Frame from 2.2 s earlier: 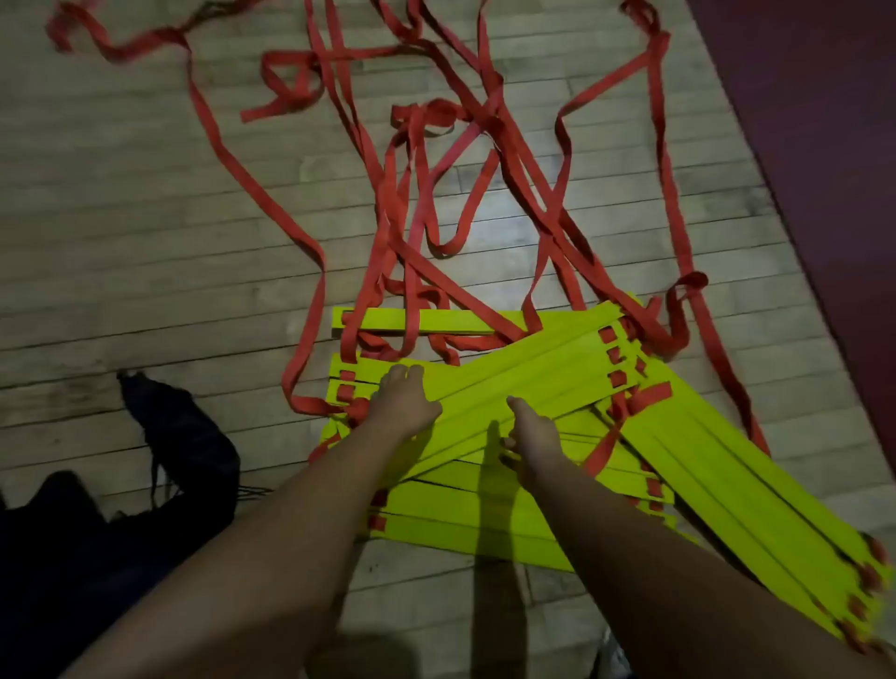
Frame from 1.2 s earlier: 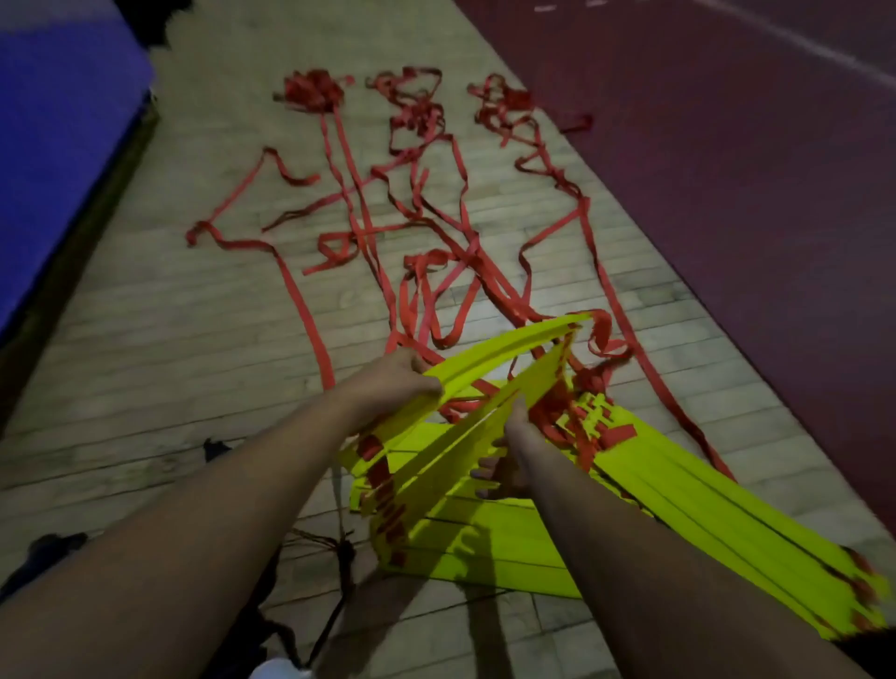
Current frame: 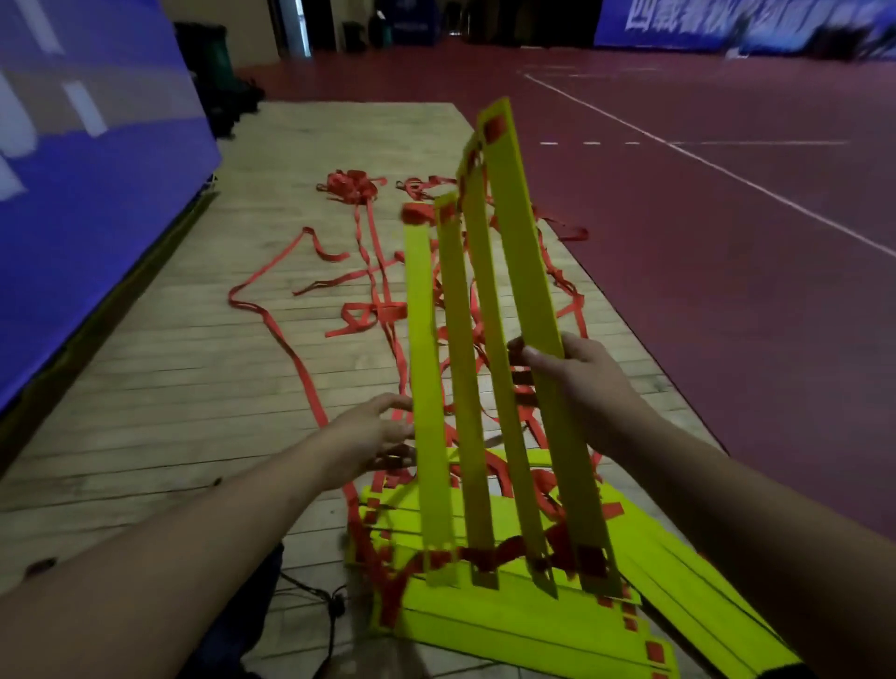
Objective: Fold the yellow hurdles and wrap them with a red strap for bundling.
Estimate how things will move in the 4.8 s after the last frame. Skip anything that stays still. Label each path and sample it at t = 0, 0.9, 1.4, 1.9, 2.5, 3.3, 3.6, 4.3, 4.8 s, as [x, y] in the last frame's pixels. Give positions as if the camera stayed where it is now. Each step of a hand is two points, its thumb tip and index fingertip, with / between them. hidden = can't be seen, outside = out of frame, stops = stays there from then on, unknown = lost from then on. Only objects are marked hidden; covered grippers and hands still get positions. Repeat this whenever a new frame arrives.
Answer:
yellow slat hurdle set with red straps: [490, 378] [511, 360] [503, 399] [488, 408] [476, 415] [455, 421] [449, 415] [494, 402] [534, 361]
left hand: [416, 433]/[423, 418] [431, 349]/[458, 367] [449, 378]/[468, 381] [453, 366]/[471, 376] [448, 347]/[471, 375] [428, 320]/[449, 352] [414, 304]/[417, 325] [378, 340]/[332, 311] [418, 392]/[433, 394]
right hand: [526, 352]/[510, 349] [561, 316]/[547, 309] [541, 334]/[523, 327] [511, 343]/[493, 342] [491, 372]/[470, 381] [415, 425]/[458, 402] [433, 453]/[448, 438] [478, 433]/[499, 441] [504, 373]/[521, 388]

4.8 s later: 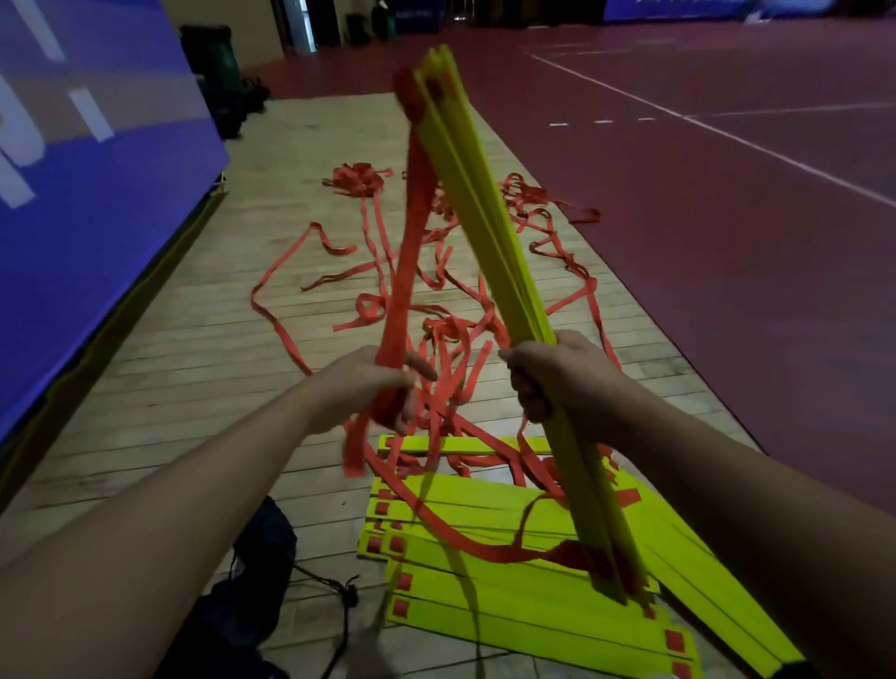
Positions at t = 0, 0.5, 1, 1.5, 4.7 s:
yellow slat hurdle set with red straps: [532, 343] [521, 321] [562, 331] [594, 351] [551, 397]
left hand: [414, 379]/[430, 381] [514, 382]/[502, 360] [546, 446]/[519, 407] [534, 478]/[522, 440] [380, 294]/[446, 373]
right hand: [500, 357]/[517, 371] [502, 284]/[488, 303] [526, 298]/[543, 300] [582, 294]/[602, 302] [544, 432]/[550, 430]

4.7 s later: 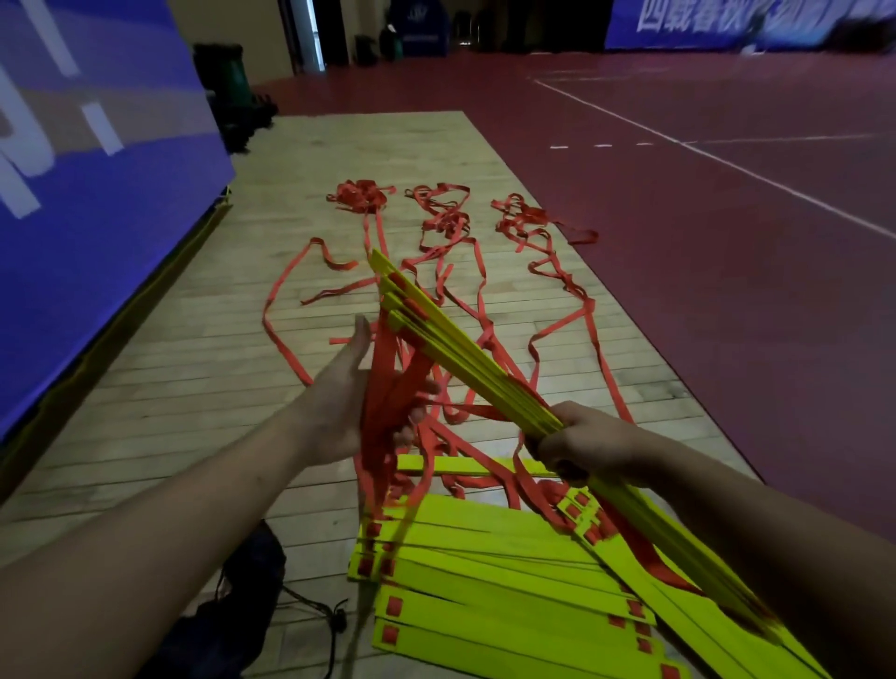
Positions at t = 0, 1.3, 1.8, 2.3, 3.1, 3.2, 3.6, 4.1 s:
yellow slat hurdle set with red straps: [546, 424] [492, 445] [491, 444] [480, 448] [482, 446] [483, 447] [487, 458] [498, 453]
left hand: [378, 317]/[442, 397] [428, 348]/[429, 374] [416, 324]/[409, 373] [403, 325]/[411, 351] [426, 344]/[436, 353] [425, 337]/[437, 347] [430, 358]/[447, 404] [413, 393]/[431, 390]
right hand: [539, 459]/[545, 457] [450, 448]/[455, 452] [461, 437]/[471, 430] [442, 418]/[439, 432] [443, 425]/[458, 447] [450, 425]/[450, 434] [449, 429]/[450, 449] [450, 421]/[449, 431]

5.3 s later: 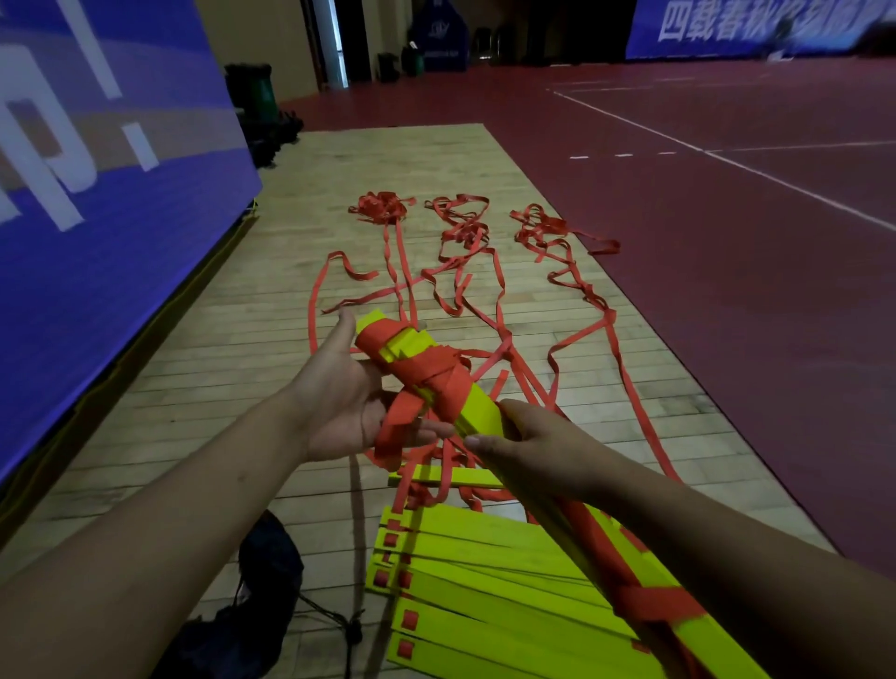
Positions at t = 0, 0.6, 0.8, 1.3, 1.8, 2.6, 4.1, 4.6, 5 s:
yellow slat hurdle set with red straps: [532, 469] [543, 468] [539, 460] [518, 462] [512, 453] [521, 468] [500, 465] [511, 461] [505, 468]
left hand: [359, 306]/[436, 366] [407, 329]/[453, 363] [393, 318]/[439, 348] [465, 342]/[455, 358] [443, 349]/[439, 354] [462, 351]/[460, 377] [443, 341]/[440, 365] [456, 349]/[443, 389] [481, 364]/[469, 397]
right hand: [464, 433]/[480, 434] [481, 444]/[502, 435] [473, 429]/[490, 422] [470, 448]/[473, 426] [457, 434]/[460, 423] [468, 429]/[471, 417] [457, 413]/[460, 414] [477, 426]/[462, 425] [463, 435]/[461, 395]

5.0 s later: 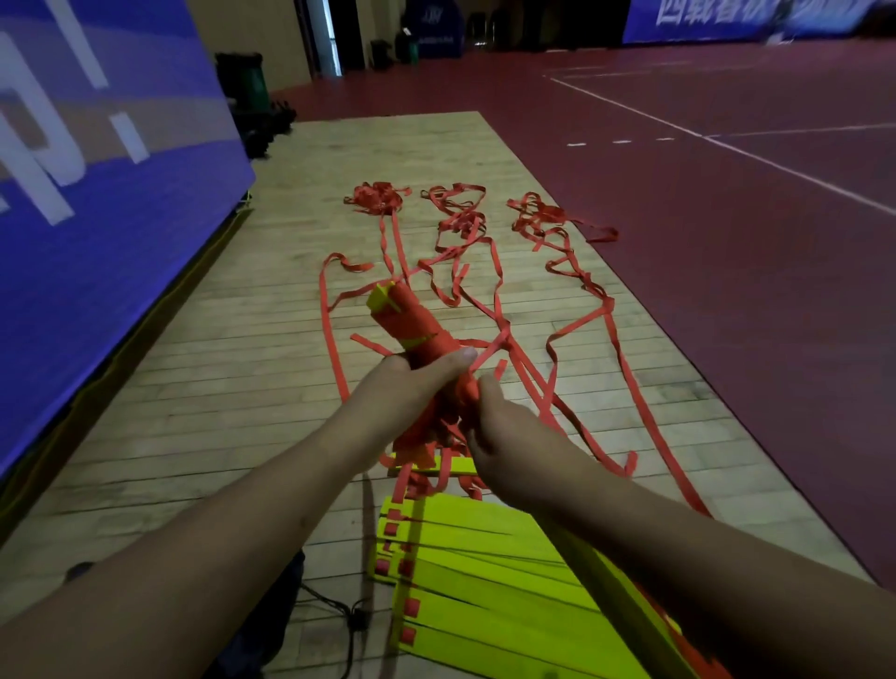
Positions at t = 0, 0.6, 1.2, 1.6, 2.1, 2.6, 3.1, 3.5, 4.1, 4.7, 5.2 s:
yellow slat hurdle set with red straps: [504, 455] [507, 433] [452, 432] [480, 418] [491, 425] [488, 426] [489, 430] [492, 426] [500, 425] [498, 421] [505, 422]
left hand: [478, 351]/[466, 384] [454, 326]/[444, 371] [441, 319]/[436, 338] [417, 312]/[440, 332] [448, 322]/[444, 375] [451, 338]/[448, 380] [445, 323]/[425, 399] [454, 337]/[444, 380] [446, 351]/[431, 415] [446, 327]/[454, 369] [463, 355]/[458, 398]
right hand: [460, 423]/[459, 382] [471, 402]/[467, 410] [456, 399]/[438, 409] [461, 405]/[444, 416] [458, 417]/[468, 437] [442, 428]/[457, 406] [457, 420]/[456, 431] [461, 425]/[474, 442] [472, 423]/[472, 408] [447, 415]/[454, 416] [468, 417]/[469, 389]

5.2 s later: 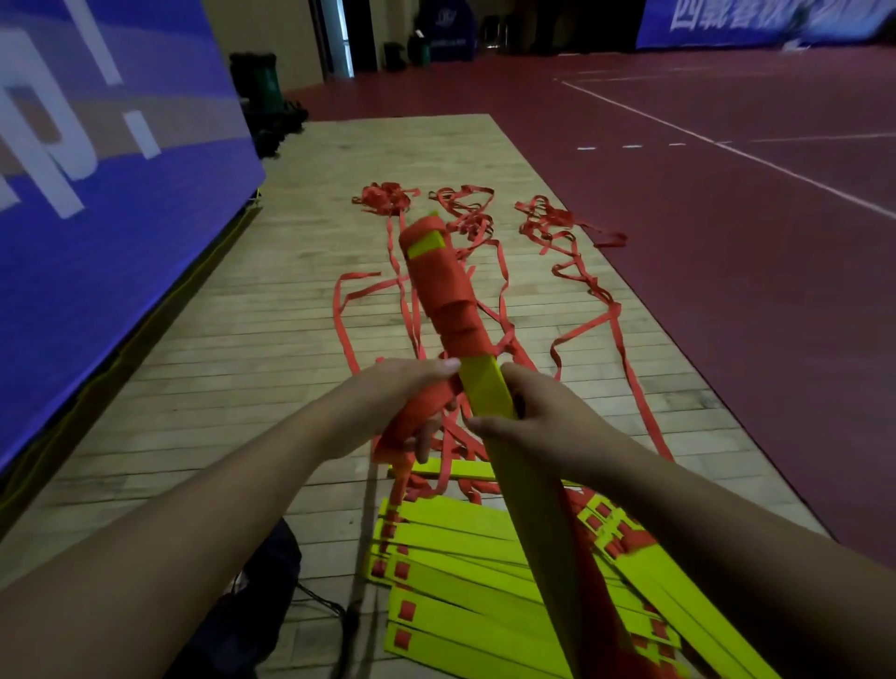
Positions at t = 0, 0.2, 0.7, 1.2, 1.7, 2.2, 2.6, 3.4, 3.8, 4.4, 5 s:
yellow slat hurdle set with red straps: [504, 427] [485, 430] [473, 416] [481, 430] [477, 420] [499, 435] [463, 413] [467, 418] [478, 423] [466, 416] [449, 417]
left hand: [462, 357]/[457, 400] [485, 363]/[470, 402] [407, 312]/[422, 345] [436, 348]/[425, 403] [427, 341]/[444, 372] [452, 362]/[456, 401] [423, 327]/[436, 351] [436, 334]/[433, 381] [435, 345]/[431, 391] [414, 328]/[431, 374] [416, 336]/[414, 357]
right hand: [466, 420]/[468, 392] [465, 436]/[459, 382] [452, 396]/[446, 411] [465, 455]/[454, 433] [452, 405]/[468, 419] [457, 450]/[480, 441] [436, 412]/[460, 415] [459, 437]/[472, 422] [466, 438]/[476, 413] [450, 427]/[447, 406] [435, 446]/[442, 444]

